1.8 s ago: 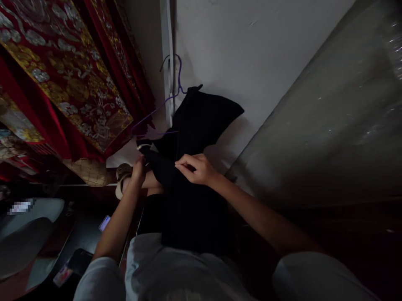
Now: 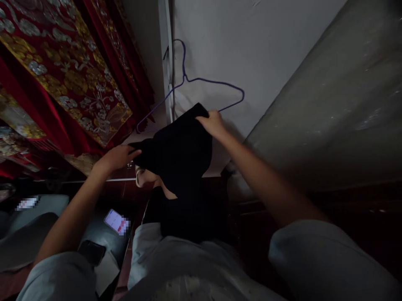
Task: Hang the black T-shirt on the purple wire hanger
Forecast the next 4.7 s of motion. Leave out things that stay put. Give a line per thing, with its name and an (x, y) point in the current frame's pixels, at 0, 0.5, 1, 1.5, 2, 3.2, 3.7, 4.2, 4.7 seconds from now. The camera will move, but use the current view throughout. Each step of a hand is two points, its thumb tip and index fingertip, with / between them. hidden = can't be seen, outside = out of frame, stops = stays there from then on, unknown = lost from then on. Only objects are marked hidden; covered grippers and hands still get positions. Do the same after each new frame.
black T-shirt: (181, 163) (179, 164) (181, 165) (196, 142) (190, 148) (177, 182) (176, 131) (190, 148) (180, 145)
purple wire hanger: (186, 86) (185, 83) (179, 87) (178, 78) (176, 80) (139, 142) (163, 62) (166, 72) (169, 87)
left hand: (142, 151)/(137, 157) (154, 117)/(162, 104) (149, 109)/(158, 107) (137, 107)/(139, 112) (133, 117)/(136, 115) (135, 146)/(141, 141) (158, 145)/(155, 121) (177, 162)/(174, 160) (175, 174)/(162, 161)
right hand: (196, 118)/(202, 122) (195, 122)/(202, 128) (213, 119)/(213, 101) unknown

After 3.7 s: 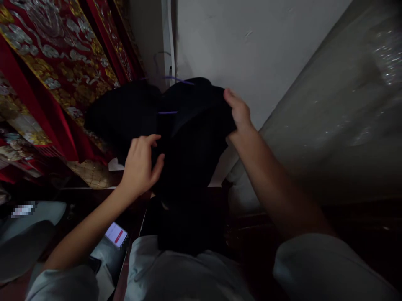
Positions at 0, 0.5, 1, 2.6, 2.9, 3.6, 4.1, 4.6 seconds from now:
black T-shirt: (179, 142) (192, 158) (182, 155) (181, 157) (181, 160) (184, 186) (180, 173) (180, 171)
purple wire hanger: (168, 79) (171, 89) (174, 103) stops
left hand: (162, 155)/(160, 133) (179, 172)/(177, 170) (177, 184)/(165, 171) (137, 106)/(137, 105) (136, 158)/(139, 167) (175, 156)/(186, 154) (147, 168)/(144, 174) (136, 149)/(137, 153)

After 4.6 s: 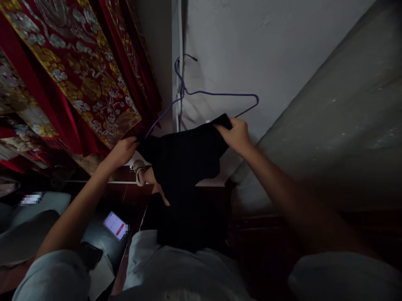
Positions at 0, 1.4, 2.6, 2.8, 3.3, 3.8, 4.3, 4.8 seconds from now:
black T-shirt: (182, 167) (196, 145) (163, 200) (162, 204) (190, 145) (186, 150) stops
purple wire hanger: (185, 97) (175, 86) (144, 136) (146, 144) (190, 72) (185, 92) stops
left hand: (139, 143)/(140, 148) (153, 95)/(149, 102) (176, 127)/(171, 131) (173, 135)/(174, 120) (156, 143)/(161, 132) (175, 172)/(166, 182) (174, 177)/(162, 168) (184, 178)/(183, 172)
right hand: (213, 124)/(218, 129) (262, 84)/(239, 92) (173, 148)/(175, 113) (174, 154)/(168, 128) (208, 124)/(221, 83) (202, 150)/(207, 135) (183, 172)/(184, 187) (184, 175)/(187, 182)

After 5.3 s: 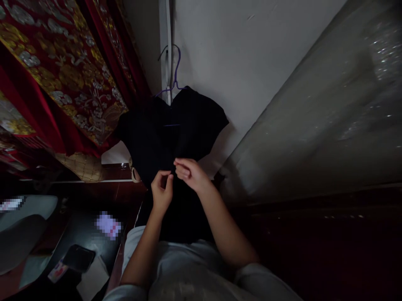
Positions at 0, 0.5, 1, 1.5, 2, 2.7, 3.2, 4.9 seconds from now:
black T-shirt: (173, 146) (175, 146) (174, 152) (175, 163) (179, 188) (180, 175) (187, 164) (194, 138)
purple wire hanger: (174, 86) (174, 86) (174, 86) (174, 86) (174, 86) (174, 86) (193, 81) (179, 83)
left hand: (171, 174)/(171, 174) (175, 160)/(175, 153) (130, 97)/(131, 99) unknown
right hand: (175, 157)/(176, 163) (179, 101)/(180, 113) (170, 137)/(174, 144) (177, 166)/(181, 172) (177, 159)/(179, 163) (192, 128)/(196, 132) (208, 121)/(220, 126) (240, 79)/(225, 92)

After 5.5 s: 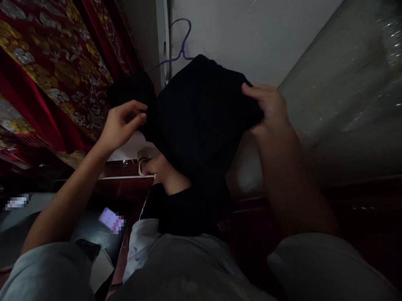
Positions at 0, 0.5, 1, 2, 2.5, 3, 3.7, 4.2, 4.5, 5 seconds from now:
black T-shirt: (195, 130) (162, 169) (180, 167) (182, 151) (174, 139) (167, 145) (171, 141) (171, 143) (165, 135) (184, 155)
purple wire hanger: (181, 55) (126, 80) (133, 111) (166, 80) stops
left hand: (148, 116)/(148, 110) (155, 122)/(166, 105) (126, 124)/(121, 116) (149, 140)/(147, 141) (172, 155)/(162, 145) (174, 164)/(175, 156) (173, 157)/(172, 158) (169, 101)/(166, 105) (94, 85)/(105, 89) (154, 150)/(153, 154)
right hand: (235, 83)/(223, 92) (167, 240)/(134, 197) (212, 99)/(210, 120) (235, 86)/(230, 102) (174, 148)/(174, 143) (175, 156)/(176, 158) (166, 78)/(169, 89) (163, 102)/(170, 114) (166, 122)/(168, 133) (200, 153)/(204, 166)

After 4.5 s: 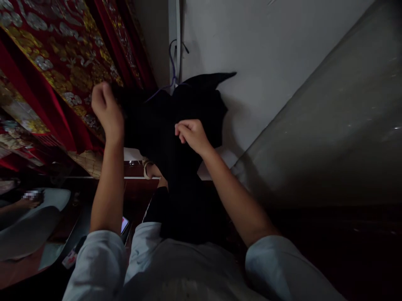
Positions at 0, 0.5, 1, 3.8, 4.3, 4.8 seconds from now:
black T-shirt: (173, 138) (191, 159) (181, 183) (202, 133) (167, 181) (157, 202)
purple wire hanger: (173, 82) (173, 82) (173, 82) (153, 70) (93, 89) (141, 147)
left hand: (106, 87)/(116, 91) (161, 152)/(160, 157) (183, 152)/(194, 144) (143, 81)/(140, 88) (121, 91)/(117, 91) (185, 137)/(183, 125)
right hand: (175, 125)/(176, 136) (209, 158)/(213, 172) (173, 171)/(172, 164) (304, 30)/(249, 50) (214, 143)/(190, 136) unknown

